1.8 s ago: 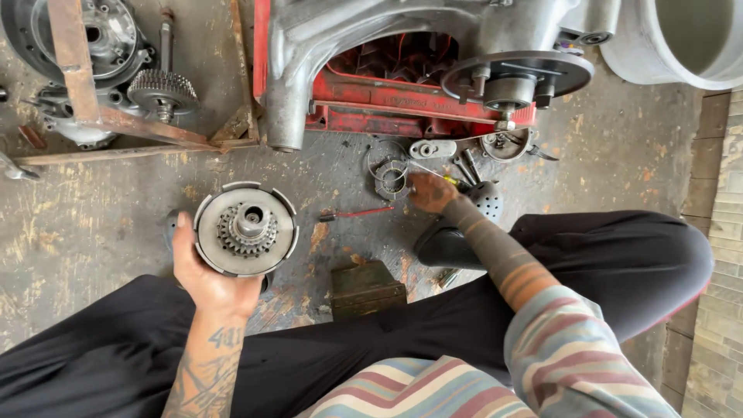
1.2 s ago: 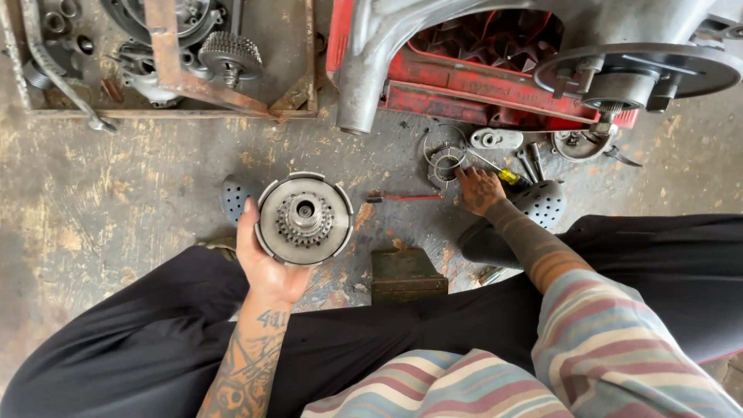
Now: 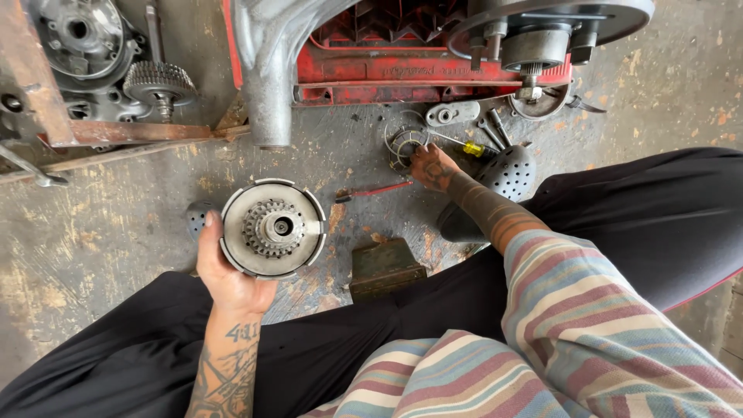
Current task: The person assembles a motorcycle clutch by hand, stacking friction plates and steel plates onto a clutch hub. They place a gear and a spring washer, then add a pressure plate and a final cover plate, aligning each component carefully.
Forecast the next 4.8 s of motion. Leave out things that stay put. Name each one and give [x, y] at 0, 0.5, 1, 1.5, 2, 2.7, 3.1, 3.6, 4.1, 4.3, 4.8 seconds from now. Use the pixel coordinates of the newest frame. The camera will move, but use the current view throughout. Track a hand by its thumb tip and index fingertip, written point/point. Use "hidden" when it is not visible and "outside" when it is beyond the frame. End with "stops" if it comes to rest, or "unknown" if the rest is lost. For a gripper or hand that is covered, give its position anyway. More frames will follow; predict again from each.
clutch basket with geared hub: [273, 229] [270, 232] [260, 240] [245, 242] [274, 251] [278, 267] [254, 319] [268, 311] [270, 328] [274, 314] [267, 331]
segmented friction plate: [407, 147] [408, 146] [403, 134] [375, 180] [376, 270] [268, 299] [278, 290] [281, 298] [276, 322] [267, 327] [260, 339]
left hand: [207, 219]/[244, 198] [206, 222]/[243, 203] [191, 228]/[233, 207] [163, 240]/[210, 211] [182, 249]/[242, 197] [184, 261]/[239, 215] [163, 317]/[236, 272] [181, 313]/[235, 256] [183, 328]/[245, 270] [188, 314]/[241, 259] [178, 330]/[249, 269]
right hand: [420, 168]/[419, 168] [416, 172]/[416, 161] [416, 136]/[418, 128] [397, 163]/[394, 156] [430, 228]/[404, 209] [322, 267]/[311, 234] [335, 265]/[314, 227] [338, 273]/[316, 237] [339, 293]/[331, 270] [340, 306]/[323, 272] [344, 315]/[308, 282]

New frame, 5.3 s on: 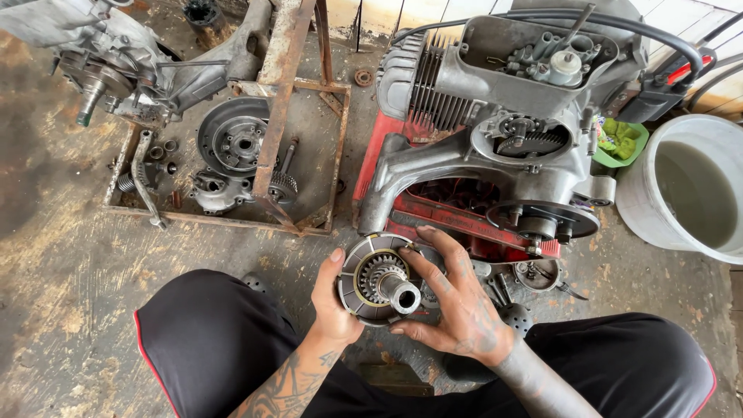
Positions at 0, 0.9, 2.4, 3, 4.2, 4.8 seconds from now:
clutch basket with geared hub: [381, 279] [381, 281] [343, 268] [348, 265] [395, 287] [392, 284]
segmented friction plate: [381, 279] [381, 280] [343, 268] [348, 265] hidden hidden
perforated steel clutch plate: [427, 275] [427, 275] [427, 275] [430, 279] [401, 288] [395, 283]
left hand: [333, 255]/[372, 253] [335, 254]/[378, 251] [304, 244]/[321, 236] [311, 239]/[330, 235] [354, 249]/[390, 248] [353, 251]/[391, 254]
right hand: [391, 332]/[403, 251] [391, 334]/[404, 253] [431, 287]/[444, 288] [437, 285]/[444, 284] [431, 285]/[418, 264] [428, 295]/[425, 250]

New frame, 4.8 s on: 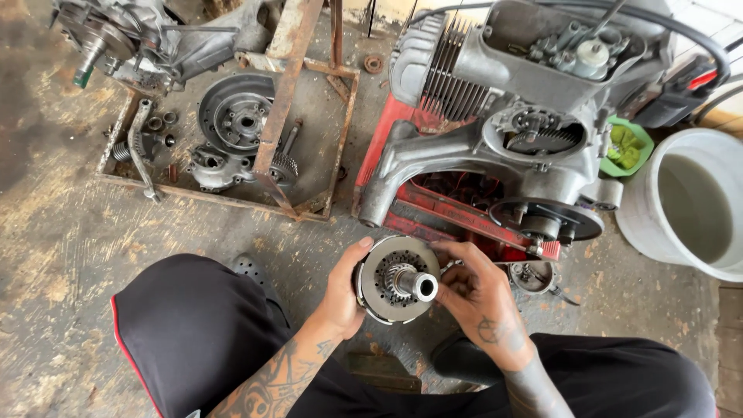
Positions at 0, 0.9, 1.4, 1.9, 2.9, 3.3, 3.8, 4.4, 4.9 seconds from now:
clutch basket with geared hub: [396, 280] [399, 292] [403, 291] [369, 260] [343, 250] [343, 251] [354, 253] [370, 258] [378, 261]
perforated steel clutch plate: [401, 279] [399, 290] [402, 291] [368, 262] [336, 255] [336, 256] [348, 256] [369, 259] [377, 260]
segmented friction plate: hidden hidden hidden [430, 281] [430, 281] [431, 277] [440, 287] [443, 271] [441, 292]
left hand: [359, 243]/[396, 249] [367, 252]/[395, 258] [372, 252]/[404, 258] [326, 229]/[355, 226] [308, 223]/[326, 221] [308, 224]/[328, 222] [318, 226]/[337, 224] [324, 225]/[361, 227] [341, 228]/[377, 228]
right hand: [432, 293]/[433, 248] [409, 328]/[420, 251] [405, 327]/[414, 255] [456, 278]/[454, 263] [435, 287]/[444, 289] [436, 281]/[446, 285] [447, 281]/[447, 281] [456, 252]/[449, 246] [465, 261]/[461, 244]

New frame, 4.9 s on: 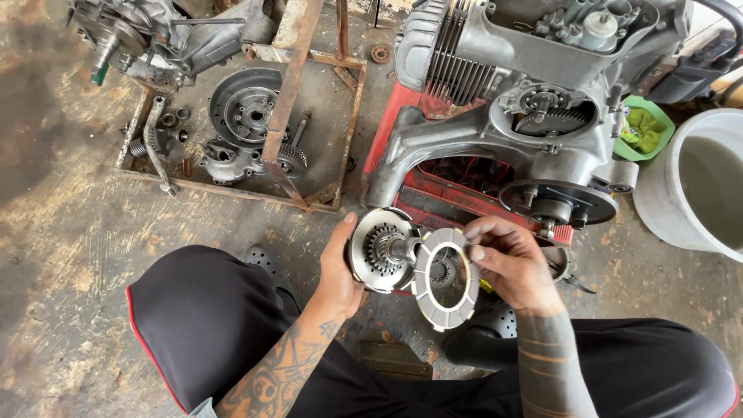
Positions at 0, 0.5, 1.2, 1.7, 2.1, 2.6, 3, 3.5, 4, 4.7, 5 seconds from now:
clutch basket with geared hub: [384, 250] [397, 252] [400, 251] [399, 250] [399, 253] [398, 256] [398, 258] [396, 256] [389, 253] [396, 249] [398, 256]
segmented friction plate: [446, 278] [406, 256] [402, 248] [399, 245] [400, 248] [400, 246] [400, 247] [390, 251] [386, 247] [395, 244] [396, 249]
left hand: [345, 217]/[383, 217] [358, 214]/[391, 225] [361, 220]/[390, 224] [362, 223]/[390, 223] [366, 225]/[393, 226] [361, 226]/[390, 228] [360, 224]/[392, 227] [359, 227]/[393, 230] [348, 218]/[384, 219] [358, 218]/[391, 223] [367, 225]/[397, 229]
right hand: [473, 249]/[468, 231] [445, 241]/[443, 231] [442, 239]/[440, 229] [442, 237]/[439, 228] [439, 243]/[440, 229] [432, 250]/[435, 232] [430, 259]/[433, 233] [428, 274]/[425, 235] [414, 267]/[417, 229] [409, 283]/[421, 221] [409, 285]/[420, 223]

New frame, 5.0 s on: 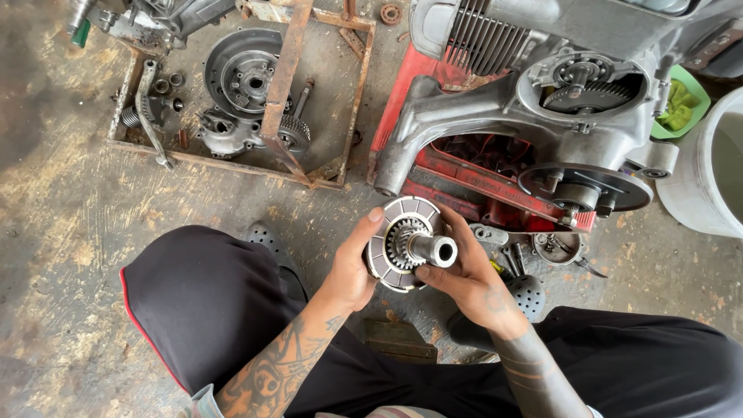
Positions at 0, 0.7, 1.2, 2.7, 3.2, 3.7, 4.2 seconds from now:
clutch basket with geared hub: [406, 244] [412, 247] [357, 219] [386, 218] [411, 219] [412, 228] [420, 235]
segmented friction plate: [406, 244] [412, 247] [357, 219] [386, 218] [411, 219] [410, 228] hidden
perforated steel clutch plate: hidden hidden [442, 247] [449, 231] [479, 203] [470, 241] [427, 238]
left hand: [372, 211]/[405, 213] [381, 216]/[412, 217] [316, 199]/[337, 187] [351, 188]/[381, 185] [381, 186]/[408, 188] [381, 198]/[405, 205] [378, 190]/[416, 200]
right hand: [418, 276]/[430, 208] [444, 256]/[435, 204] [457, 244]/[460, 242] [453, 235]/[457, 226] [499, 202]/[496, 194] [497, 271]/[501, 273] [451, 269]/[436, 276]

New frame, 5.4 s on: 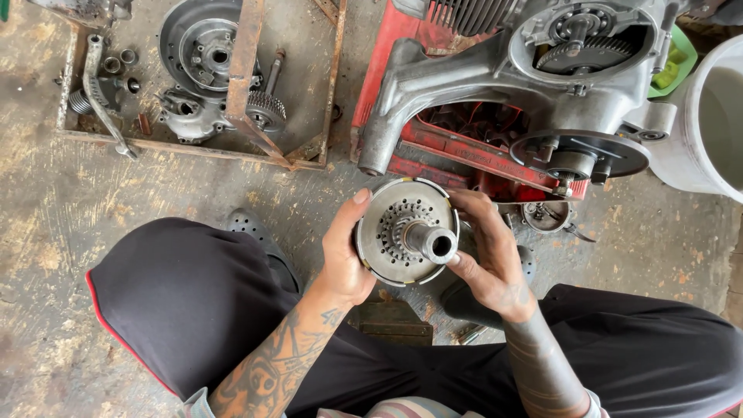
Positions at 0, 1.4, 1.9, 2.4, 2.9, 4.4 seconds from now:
clutch basket with geared hub: [406, 231] [311, 233] [325, 228] [364, 219] [390, 236] [379, 250]
perforated steel clutch plate: [406, 231] [311, 233] [325, 228] [364, 220] hidden hidden
tabbed metal cover plate: hidden [421, 234] [429, 222] [467, 207] [401, 248] [379, 250]
left hand: [358, 196]/[402, 187] [261, 211]/[292, 200] [275, 206]/[302, 197] [315, 188]/[349, 183] [327, 204]/[376, 204] [311, 222]/[375, 211]
right hand: [443, 260]/[446, 197] [426, 247]/[424, 227] [426, 230]/[429, 221] [502, 182]/[494, 181] [451, 241]/[445, 227] [431, 282]/[440, 248]

